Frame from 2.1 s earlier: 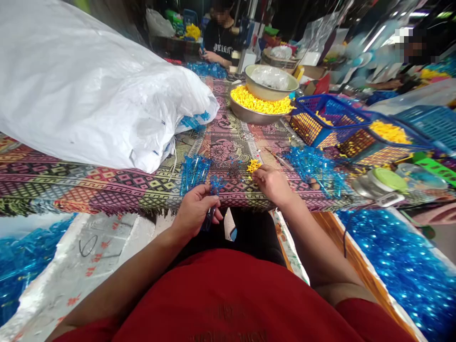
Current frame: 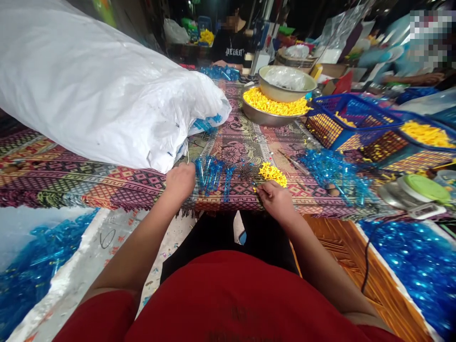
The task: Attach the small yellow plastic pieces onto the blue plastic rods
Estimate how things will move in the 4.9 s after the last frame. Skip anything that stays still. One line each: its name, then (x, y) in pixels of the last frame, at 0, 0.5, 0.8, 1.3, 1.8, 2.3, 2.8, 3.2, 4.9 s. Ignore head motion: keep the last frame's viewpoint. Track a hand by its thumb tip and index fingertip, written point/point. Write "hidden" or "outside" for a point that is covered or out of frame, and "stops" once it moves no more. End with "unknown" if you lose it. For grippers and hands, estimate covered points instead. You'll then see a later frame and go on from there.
translucent blue plastic rod: (227, 182) (227, 182) (224, 195) (235, 203) (233, 200) (226, 199) (226, 202) (228, 201) hidden
small yellow plastic piece: (255, 189) (255, 189) (246, 187) (238, 195) (235, 196) (230, 186) (230, 187) (233, 187) (241, 202)
left hand: (190, 171)/(190, 171) (189, 168)/(189, 166) (230, 194)/(226, 184) (245, 207)/(244, 202) (239, 198)/(239, 206) (232, 190)/(232, 195) stops
right hand: (259, 190)/(258, 193) (259, 190)/(257, 191) (249, 188)/(248, 188) (246, 197)/(240, 200) (245, 203)/(233, 197) (259, 183)/(257, 187) (252, 181)/(251, 184) (252, 183)/(250, 184) (249, 200)/(242, 198)

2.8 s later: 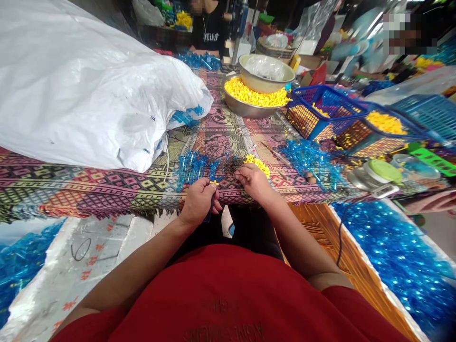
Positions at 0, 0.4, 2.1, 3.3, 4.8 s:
translucent blue plastic rod: (211, 198) (213, 196) hidden hidden (220, 204)
small yellow plastic piece: (214, 183) (217, 183) (225, 197) (222, 190) (225, 187)
right hand: (236, 174)/(235, 178) (235, 178)/(234, 178) (233, 195)/(226, 193) (233, 194)/(224, 191) (295, 163)/(297, 161)

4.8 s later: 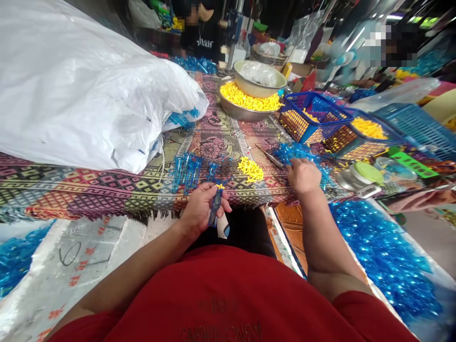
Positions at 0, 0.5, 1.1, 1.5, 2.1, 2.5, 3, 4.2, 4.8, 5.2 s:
translucent blue plastic rod: (215, 204) (214, 208) (220, 211) stops
small yellow plastic piece: (220, 187) (220, 190) (225, 194) stops
translucent blue plastic rod: hidden (273, 160) (269, 170) stops
left hand: (222, 186)/(218, 191) (222, 189)/(220, 196) (226, 194)/(226, 197) (226, 196)/(227, 201) (226, 196)/(225, 197) (227, 199)/(225, 200) stops
right hand: (287, 165)/(289, 163) (282, 168)/(280, 163) (233, 195)/(225, 192) (234, 194)/(226, 196) (232, 195)/(227, 197) (232, 195)/(227, 196) (230, 196)/(229, 199) (231, 199)/(229, 197) (232, 200)/(229, 205) (233, 200)/(230, 207)

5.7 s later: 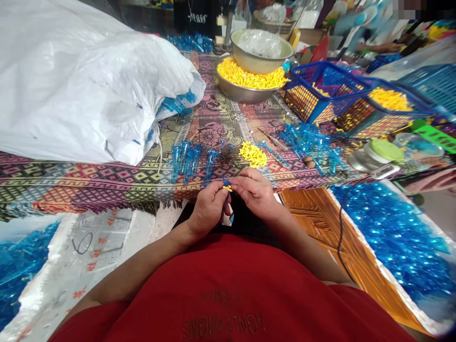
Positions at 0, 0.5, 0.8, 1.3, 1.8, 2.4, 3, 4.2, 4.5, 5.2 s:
left hand: (227, 190)/(229, 197) (228, 188)/(230, 193) (231, 188)/(230, 185) (228, 189)/(229, 192) (230, 191)/(230, 195) (227, 190)/(229, 192) (227, 190)/(229, 190) (236, 190)/(234, 187) stops
right hand: (235, 185)/(228, 184) (234, 188)/(232, 194) (235, 188)/(237, 194) (232, 188)/(233, 194) (237, 186)/(229, 182) (238, 187)/(232, 187) (234, 189)/(231, 193) (235, 185)/(235, 190) stops

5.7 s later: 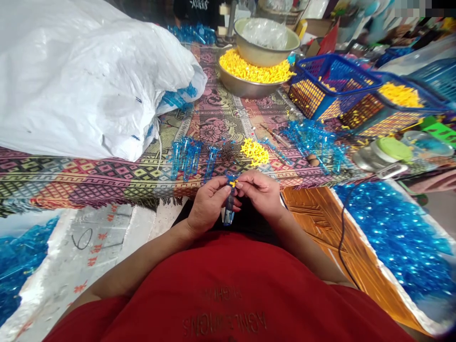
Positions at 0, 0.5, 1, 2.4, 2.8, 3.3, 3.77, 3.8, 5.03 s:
translucent blue plastic rod: (229, 200) (229, 201) (229, 199) (229, 197) (229, 196) (227, 195) (227, 198) (227, 198) (220, 194)
left hand: (233, 188)/(235, 185) (234, 188)/(235, 187) (232, 188)/(232, 183) (232, 189)/(232, 190) (233, 188)/(233, 186) (230, 189)/(232, 188) (234, 187)/(233, 183) (234, 187)/(233, 183) (223, 179)/(223, 183)
right hand: (237, 183)/(237, 187) (236, 185)/(236, 186) (237, 185)/(237, 184) (243, 184)/(234, 183) (241, 186)/(234, 185) (239, 189)/(229, 188) (236, 189)/(230, 188) (236, 189)/(230, 188) (220, 186)/(216, 183)

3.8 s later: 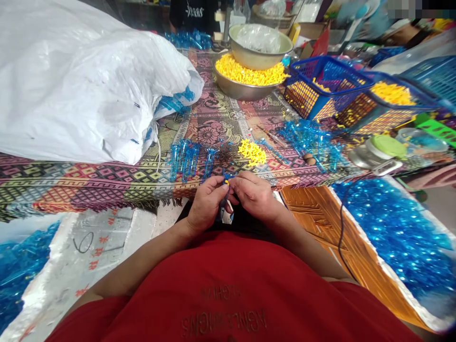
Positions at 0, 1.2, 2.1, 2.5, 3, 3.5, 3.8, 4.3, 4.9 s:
translucent blue plastic rod: (224, 198) (217, 194) (207, 197) (207, 198) (219, 196) stops
small yellow plastic piece: (226, 182) hidden (207, 176) (207, 179) (220, 179) (225, 179) (226, 178) (224, 178) hidden
translucent blue plastic rod: (272, 151) (272, 151) (235, 166) (231, 166) (229, 194) (230, 194) (227, 194) (221, 194) (220, 193)
left hand: (231, 187)/(230, 184) (220, 179)/(221, 183) (208, 182)/(207, 180) (209, 185)/(207, 179) (223, 185)/(223, 178) (227, 186)/(228, 181) (227, 186)/(229, 183) (223, 185)/(228, 182) (225, 180)/(226, 165)
right hand: (233, 189)/(228, 188) (217, 186)/(214, 184) (243, 172)/(238, 170) (237, 168)/(235, 162) (232, 186)/(225, 178) (231, 186)/(228, 178) (230, 186)/(227, 180) (226, 187)/(227, 181) (222, 185)/(222, 183)

